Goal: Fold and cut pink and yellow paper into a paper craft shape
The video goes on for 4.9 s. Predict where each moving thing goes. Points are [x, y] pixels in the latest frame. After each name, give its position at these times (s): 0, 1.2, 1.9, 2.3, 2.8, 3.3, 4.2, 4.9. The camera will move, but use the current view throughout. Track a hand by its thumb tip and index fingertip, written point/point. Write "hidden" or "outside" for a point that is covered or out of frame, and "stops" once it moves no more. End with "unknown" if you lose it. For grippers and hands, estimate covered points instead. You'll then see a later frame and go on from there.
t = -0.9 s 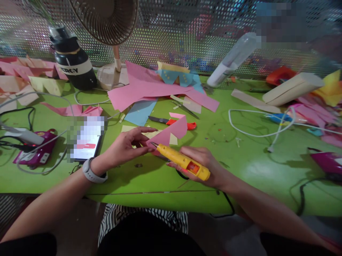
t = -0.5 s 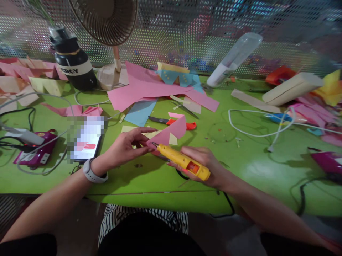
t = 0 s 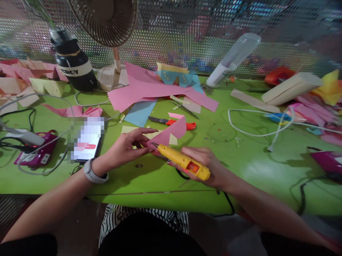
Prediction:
pink folded paper cutout: [168, 134] [167, 134] [167, 133] [161, 124] [148, 106] [142, 104] [141, 100] [147, 106]
yellow glue gun: [183, 162] [183, 164] [186, 163] [220, 126] [218, 136] stops
dark metal tweezers: [188, 111] [188, 111] [188, 111] [188, 111] [188, 111] [188, 111] [198, 106] [168, 127]
left hand: [153, 150]/[155, 132] [153, 150]/[156, 133] [153, 148]/[154, 131] [148, 139]/[148, 122] [133, 124]/[135, 107] [129, 119]/[129, 102] [129, 117]/[128, 102] [134, 122]/[134, 108]
right hand: [175, 167]/[186, 167] [178, 169]/[187, 169] [180, 166]/[189, 165] [204, 131]/[225, 135] [202, 129]/[204, 127] [196, 127]/[194, 128] [193, 106]/[194, 105] [172, 129]/[173, 130]

